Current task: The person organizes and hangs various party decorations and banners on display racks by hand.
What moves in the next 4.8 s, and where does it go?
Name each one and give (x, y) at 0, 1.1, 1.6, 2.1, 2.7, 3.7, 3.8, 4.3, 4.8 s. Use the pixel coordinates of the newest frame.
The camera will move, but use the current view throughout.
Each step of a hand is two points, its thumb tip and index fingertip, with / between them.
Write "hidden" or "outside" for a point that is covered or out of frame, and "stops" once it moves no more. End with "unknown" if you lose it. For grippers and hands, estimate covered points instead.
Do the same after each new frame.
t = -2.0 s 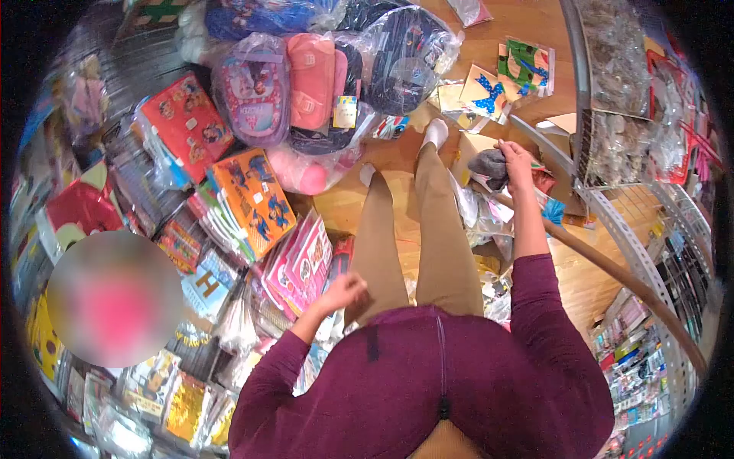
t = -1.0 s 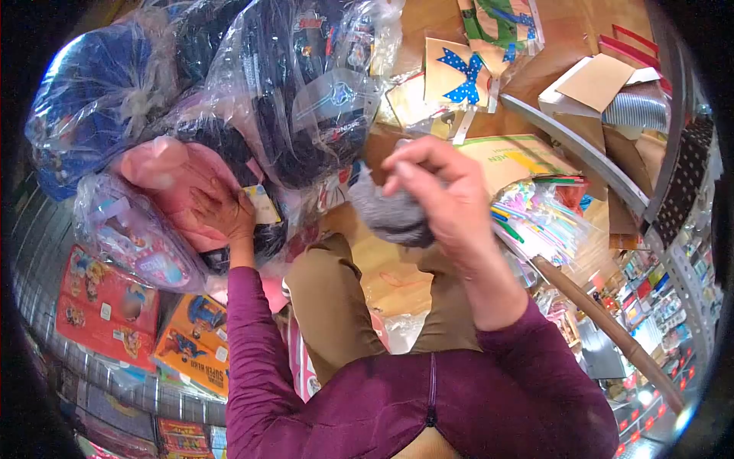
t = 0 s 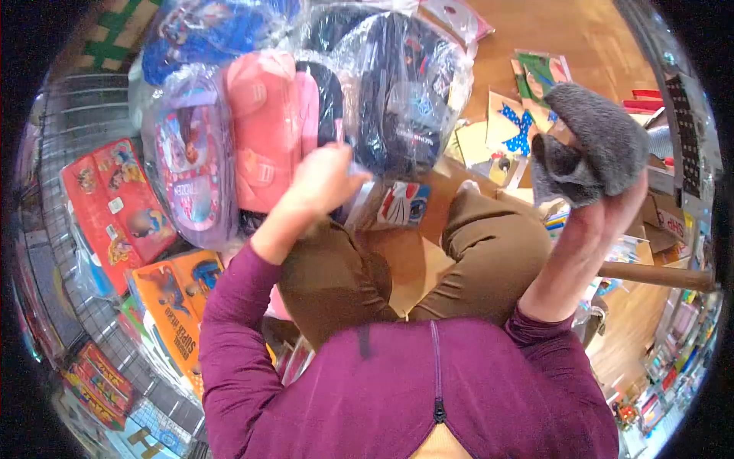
gray cleaning cloth: (589, 147) (589, 167) (511, 74) (376, 85) (447, 59) (415, 72) (412, 68) (470, 60) (213, 105)
packaged blue and white cat mask: (399, 204) (436, 105) (413, 82) (417, 83) (408, 84) (404, 88) (396, 94) (319, 13) (279, 54)
left hand: (365, 175)/(345, 160) (396, 83)/(419, 85) (351, 74)/(354, 75) (352, 105)/(353, 99) (351, 95)/(352, 95) (352, 95)/(351, 95) (366, 104)/(361, 101) (241, 17)/outside (240, 163)/(241, 148)
right hand: (635, 143)/(622, 118) (622, 159)/(610, 141) (538, 54)/(526, 46) (377, 113)/(368, 92) (451, 69)/(450, 51) (404, 98)/(408, 78) (407, 94)/(408, 76) (488, 61)/(482, 50) (244, 117)/(214, 117)

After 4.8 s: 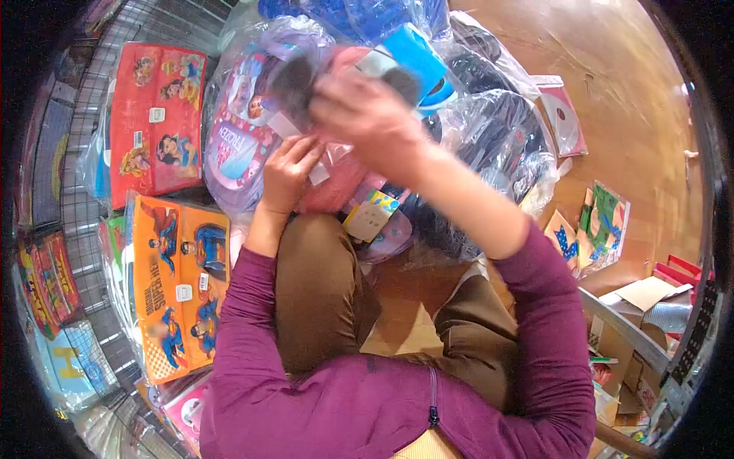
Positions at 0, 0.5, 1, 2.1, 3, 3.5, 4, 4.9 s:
gray cleaning cloth: (327, 86) (358, 87) (558, 115) (584, 248) (609, 294) (535, 222) (476, 165) (470, 171)
packaged blue and white cat mask: (407, 71) (376, 88) (350, 94) (325, 65) stops
packaged green and tan mask with blue dotted bow: (562, 239) (562, 239) (562, 239) (562, 239) (624, 220) (495, 175) (485, 173) (471, 181)
left hand: (311, 159)/(320, 145) (300, 169)/(312, 155) (249, 154)/(256, 131) (234, 121)/(218, 100) (434, 154)/(434, 127) (449, 173)/(454, 175) (435, 170)/(431, 173) (437, 166)/(438, 169)
right hand: (351, 122)/(320, 100) (363, 103)/(355, 81) (571, 106)/(562, 98) (596, 233)/(599, 240) (623, 256)/(627, 241) (550, 198)/(545, 195) (465, 179)/(463, 153) (484, 197)/(479, 177)

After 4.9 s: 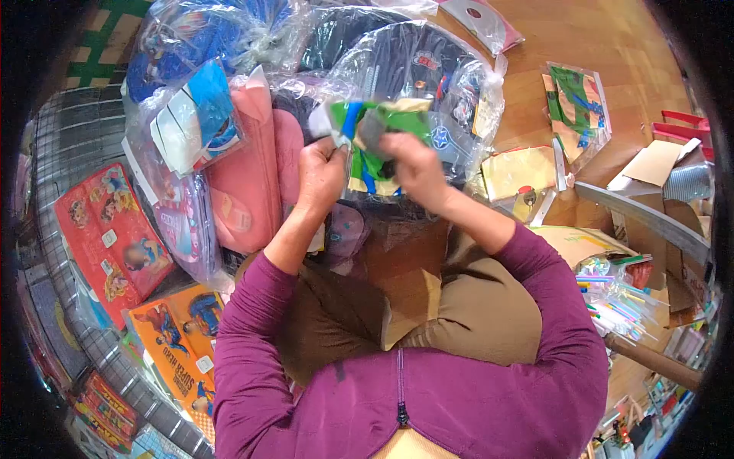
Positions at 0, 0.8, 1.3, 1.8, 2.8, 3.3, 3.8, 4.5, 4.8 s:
gray cleaning cloth: (376, 132) (355, 135) (465, 112) (467, 118) (525, 128) (547, 155) (517, 196) (544, 168) (501, 150)
packaged green and tan mask with blue dotted bow: (381, 143) (388, 126) (362, 131) (160, 125) (269, 114) (447, 226) (445, 219) (425, 219) (425, 219)
packaged red and gold mask: (518, 173) (518, 173) (518, 173) (518, 173) (518, 173) (518, 173) (518, 173) (540, 122) (461, 130)
left hand: (343, 145)/(346, 147) (332, 142)/(342, 132) (309, 127)/(324, 121) (119, 182)/(120, 177) (202, 193)/(190, 188) (403, 225)/(399, 220) (404, 208)/(399, 189) (418, 143)/(411, 87) (429, 155)/(428, 85)
right hand: (408, 150)/(389, 132) (372, 157)/(354, 139) (472, 116)/(464, 101) (476, 119)/(469, 100) (538, 122)/(536, 107) (556, 149)/(555, 138) (530, 181)/(537, 185) (553, 173)/(555, 161) (525, 148)/(518, 138)

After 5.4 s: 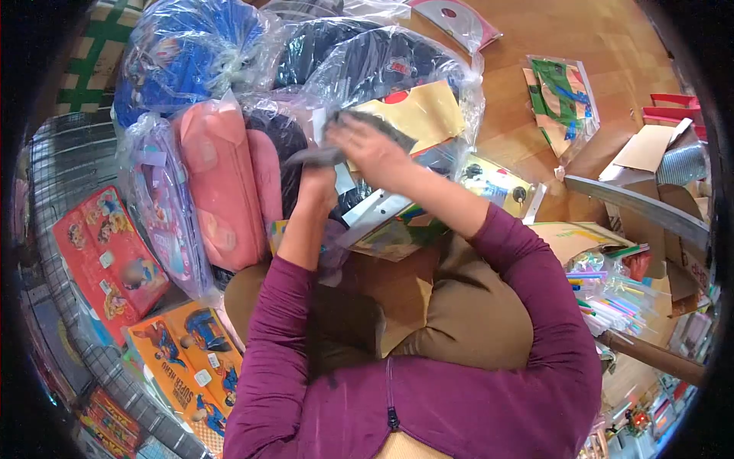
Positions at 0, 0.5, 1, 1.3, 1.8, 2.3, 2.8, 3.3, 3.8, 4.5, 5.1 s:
gray cleaning cloth: (356, 134) (372, 115) (457, 122) (552, 93) (370, 119) (496, 94) (490, 175) (538, 153) (366, 90) (416, 65) (490, 66)
packaged red and gold mask: (411, 118) (392, 131) (391, 132) (410, 79) (379, 84) (354, 102) (391, 239) (379, 235) stops
packaged yellow cartoon mask: (498, 187) (498, 187) (498, 187) (498, 187) (498, 187) (498, 187) (501, 197) (516, 153) (349, 122) (372, 111) (371, 72)
left hand: (324, 141)/(335, 139) (331, 137)/(346, 136) (331, 137)/(347, 134) (367, 108)/(393, 77) (336, 162)/(343, 147) (223, 150)/(219, 123) (360, 224)/(362, 224) (344, 187)/(345, 163) (354, 125)/(363, 122) (343, 127)/(350, 123) (330, 107)/(343, 84)
right hand: (356, 151)/(333, 137) (388, 128)/(358, 107) (467, 130)/(454, 114) (564, 91)/(564, 74) (368, 142)/(335, 127) (519, 90)/(517, 75) (497, 173)/(506, 157) (553, 155)/(549, 140) (398, 92)/(376, 63) (435, 80)/(427, 66) (519, 68)/(521, 51)

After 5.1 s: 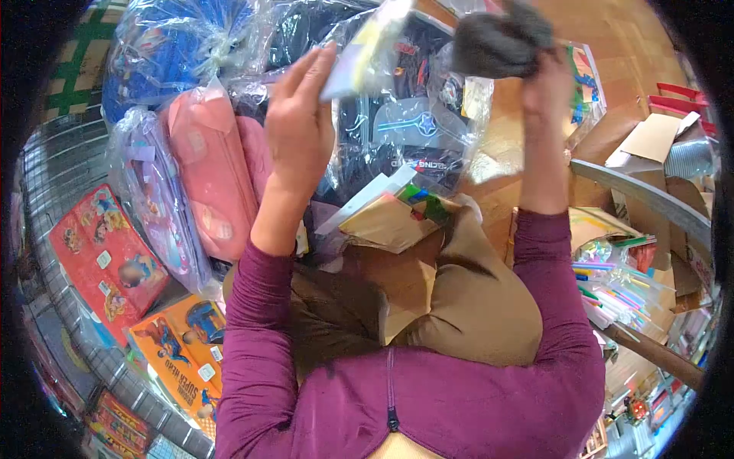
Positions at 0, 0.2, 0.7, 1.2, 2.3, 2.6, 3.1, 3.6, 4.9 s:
gray cleaning cloth: (498, 44) (573, 48) (363, 73) (462, 8) (411, 176) (512, 139) (518, 69) hidden (478, 84)
packaged yellow cartoon mask: (369, 48) (370, 60) (366, 60) (366, 47) (383, 207) (399, 213) (397, 212) (392, 206) (394, 216)
packaged pink and white mask: outside outside outside outside outside outside outside outside (349, 95)
left hand: (325, 87)/(338, 63) (331, 111)/(343, 81) (341, 123)/(339, 126) (305, 107)/(304, 102) (411, 249)/(407, 227) (404, 248)/(396, 224) (421, 247)/(414, 226) (442, 218)/(437, 195) (325, 130)/(335, 129)
right hand: (529, 47)/(531, 29) (580, 56)/(587, 39) (362, 91)/(336, 77) (484, 2)/outside (415, 213)/(421, 189) (505, 114)/(515, 119) (519, 51)/(529, 47) (475, 28)/(475, 24) (480, 59)/(480, 47)

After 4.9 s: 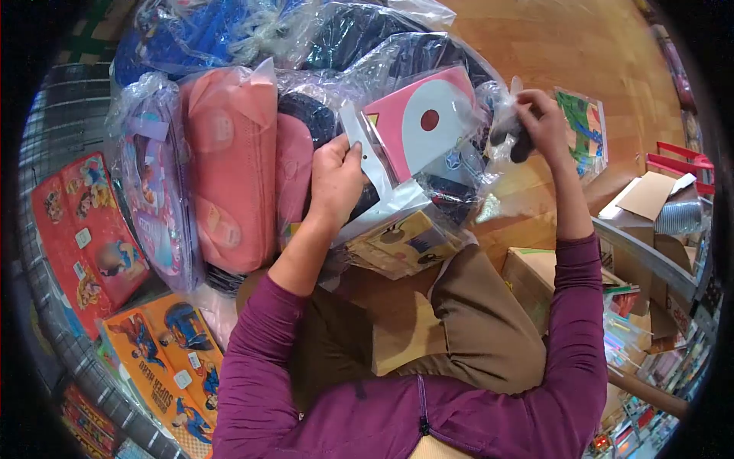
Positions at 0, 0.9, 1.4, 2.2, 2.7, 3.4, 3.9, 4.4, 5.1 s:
gray cleaning cloth: (512, 132) (441, 84) (421, 122) (594, 100) (409, 133) (457, 76) (468, 85) (554, 113) (596, 149)
packaged pink and white mask: (420, 124) (416, 130) (427, 123) (551, 79) (439, 123) (433, 135) (441, 129) (501, 272) (427, 250)
left hand: (364, 148)/(374, 149) (370, 148)/(370, 151) (368, 147)/(369, 146) (492, 114)/(519, 108) (373, 168)/(377, 165) (374, 164)/(383, 158) (379, 147)/(391, 143) (406, 247)/(437, 236) (385, 222)/(388, 217)
right hand: (519, 109)/(521, 97) (439, 108)/(433, 86) (438, 144)/(418, 125) (598, 105)/(605, 95) (406, 165)/(385, 145) (469, 116)/(459, 96) (481, 99)/(478, 80) (566, 115)/(566, 106) (612, 152)/(606, 146)

